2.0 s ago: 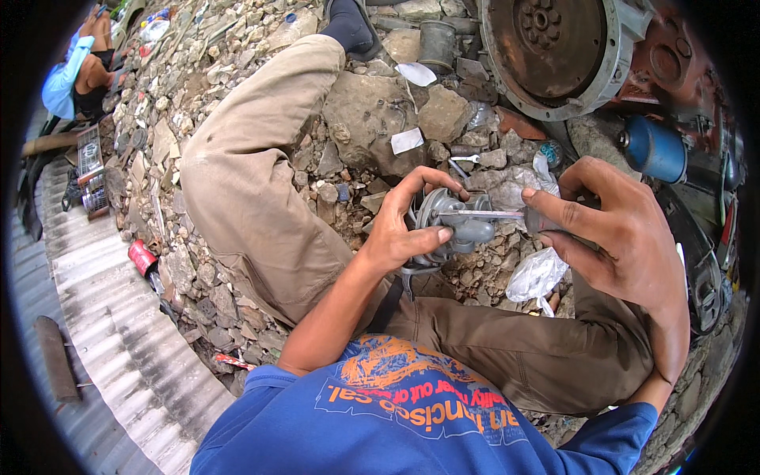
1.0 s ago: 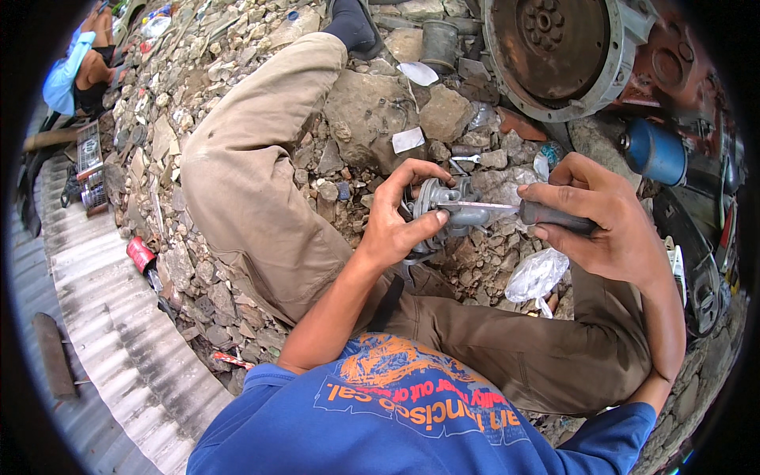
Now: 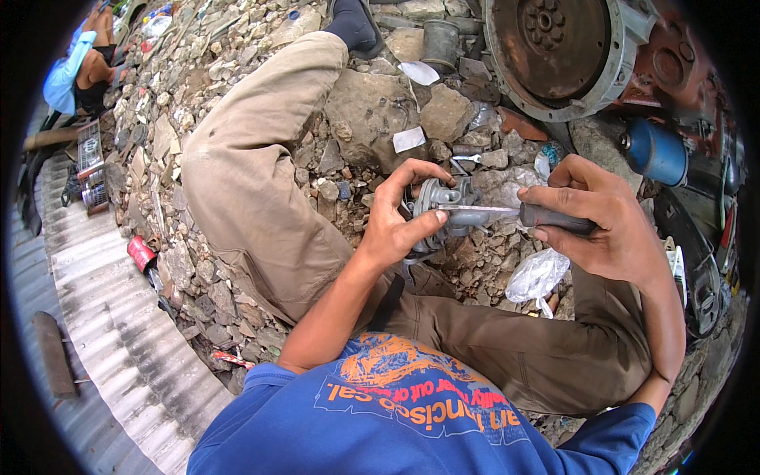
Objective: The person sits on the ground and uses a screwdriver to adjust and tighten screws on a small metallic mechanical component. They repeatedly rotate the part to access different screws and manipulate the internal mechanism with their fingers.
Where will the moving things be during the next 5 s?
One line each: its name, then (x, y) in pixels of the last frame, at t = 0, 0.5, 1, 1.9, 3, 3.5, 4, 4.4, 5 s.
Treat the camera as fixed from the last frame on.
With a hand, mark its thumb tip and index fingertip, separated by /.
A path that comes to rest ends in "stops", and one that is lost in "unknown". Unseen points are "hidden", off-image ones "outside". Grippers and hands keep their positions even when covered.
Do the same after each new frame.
silver metal fuel pump: (443, 213) (441, 213) (442, 212) (440, 205) (438, 203) (450, 168) (482, 143) (490, 175) (498, 181)
black-handled screwdriver: (522, 214) (520, 213) (520, 223) (519, 210) (540, 200) (590, 124) (616, 153) (629, 210) (633, 223)
left hand: (440, 217)/(442, 178) (438, 217)/(441, 180) (441, 226)/(442, 188) (440, 219)/(438, 180) (438, 211)/(439, 173) (395, 123)/(455, 119) (391, 87)/(472, 69) (329, 133)/(482, 90) (337, 123)/(498, 100)
right hand: (549, 237)/(529, 194) (549, 236)/(525, 193) (541, 230)/(528, 221) (542, 225)/(537, 194) (540, 217)/(531, 168) (538, 145)/(549, 106) (562, 225)/(592, 68) (542, 234)/(568, 137) (542, 240)/(580, 141)

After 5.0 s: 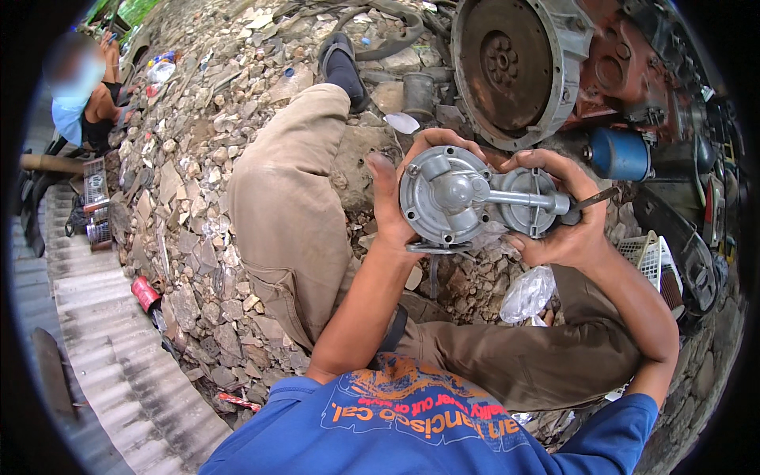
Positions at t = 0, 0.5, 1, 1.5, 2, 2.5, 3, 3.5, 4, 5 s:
silver metal fuel pump: (463, 197) (467, 203) (470, 206) (436, 177) (424, 168) (429, 170) (436, 171) (428, 167) (436, 173) (460, 217)
black-handled screwdriver: (579, 208) (582, 208) (585, 211) (607, 191) (488, 222) (468, 205) (474, 197) (473, 200) (470, 198) (542, 190)
left hand: (343, 164)/(458, 138) (335, 217)/(447, 138) (355, 172)/(469, 139) (367, 145)/(428, 131) (365, 147)/(429, 137) (374, 149)/(425, 139) (379, 153)/(434, 135) (375, 150)/(430, 140) (380, 150)/(431, 136) (446, 226)/(454, 171)
right hand: (508, 241)/(523, 156) (511, 247)/(526, 158) (521, 240)/(530, 160) (533, 195)/(548, 152) (485, 203)/(486, 179) (486, 190)/(481, 163) (481, 203)/(481, 158) (484, 190)/(480, 156) (480, 201)/(479, 157) (552, 218)/(529, 177)

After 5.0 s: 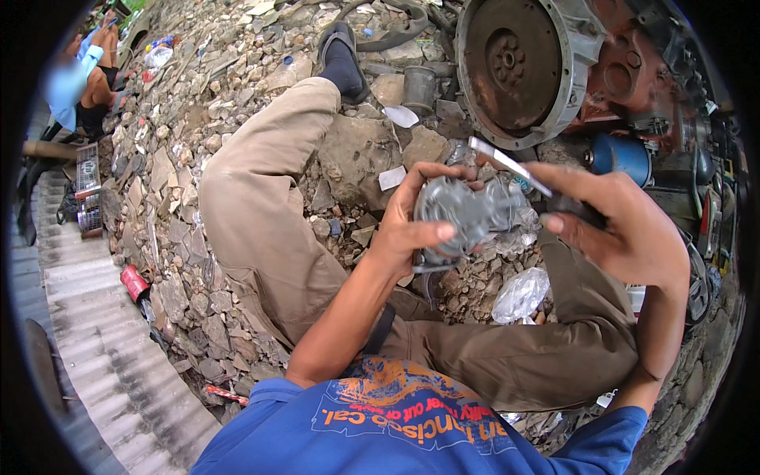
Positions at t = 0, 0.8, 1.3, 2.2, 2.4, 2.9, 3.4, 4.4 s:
silver metal fuel pump: (461, 216) (455, 225) (452, 220) (442, 220) (439, 219) (442, 216) (438, 214) (443, 221)
black-handled screwdriver: (549, 194) (528, 239) (523, 236) (518, 223) (515, 222) (492, 215) (488, 214) (486, 221)
left hand: (447, 226)/(456, 168) (463, 248)/(456, 188) (459, 240)/(450, 186) (448, 241)/(442, 194) (445, 239)/(440, 195) (448, 234)/(441, 192) (447, 229)/(438, 189) (453, 238)/(447, 197)
right hand: (557, 223)/(535, 179) (548, 264)/(528, 226) (536, 262)/(518, 224) (531, 245)/(531, 209) (528, 238)/(523, 203) (526, 228)/(510, 207) (516, 226)/(508, 207) (504, 232)/(502, 220)

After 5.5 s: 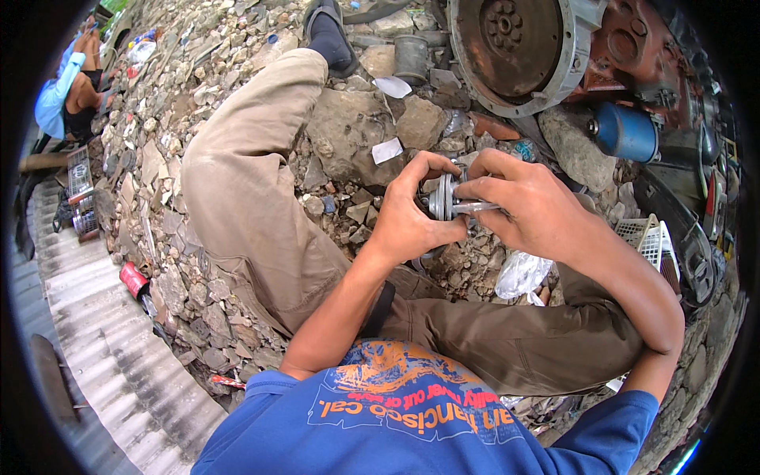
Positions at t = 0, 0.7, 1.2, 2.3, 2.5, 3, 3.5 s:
black-handled screwdriver: (487, 207) (500, 215) (500, 234) (500, 232) (497, 234) (499, 224) (498, 223)

